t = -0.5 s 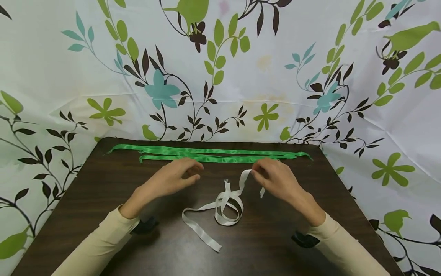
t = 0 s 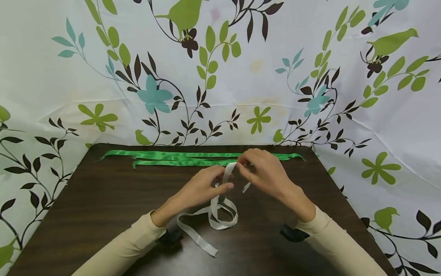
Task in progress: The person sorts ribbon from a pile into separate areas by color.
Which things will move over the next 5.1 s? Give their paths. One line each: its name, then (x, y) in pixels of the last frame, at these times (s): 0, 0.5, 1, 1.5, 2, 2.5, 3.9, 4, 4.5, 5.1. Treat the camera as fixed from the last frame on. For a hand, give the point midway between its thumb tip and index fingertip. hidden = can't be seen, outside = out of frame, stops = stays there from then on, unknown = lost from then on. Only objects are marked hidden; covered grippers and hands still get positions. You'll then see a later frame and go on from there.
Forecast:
white satin ribbon: (225, 178) (220, 173) (207, 173) (201, 176) (200, 178) (199, 179) (194, 175) (194, 176) (194, 178) (196, 179)
left hand: (229, 185) (216, 185) (198, 180) (182, 184) (166, 190) (151, 190) (127, 176) (127, 175) (128, 175) (121, 177)
right hand: (238, 166) (245, 159) (256, 160) (264, 160) (273, 162) (278, 166) (281, 173) (280, 174) (276, 178) (281, 184)

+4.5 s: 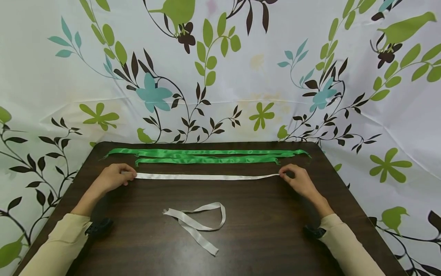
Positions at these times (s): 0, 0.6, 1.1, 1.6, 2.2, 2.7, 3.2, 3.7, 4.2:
white satin ribbon: (223, 219) (223, 219) (223, 219) (211, 228) (210, 219) (207, 209) (206, 191) (205, 192) hidden
left hand: (129, 175) (122, 176) (155, 196) (175, 222) (164, 227) (148, 220) (131, 192) (125, 189) unknown
right hand: (281, 176) (285, 183) (252, 198) (213, 233) (232, 229) (257, 217) (273, 197) (279, 201) unknown

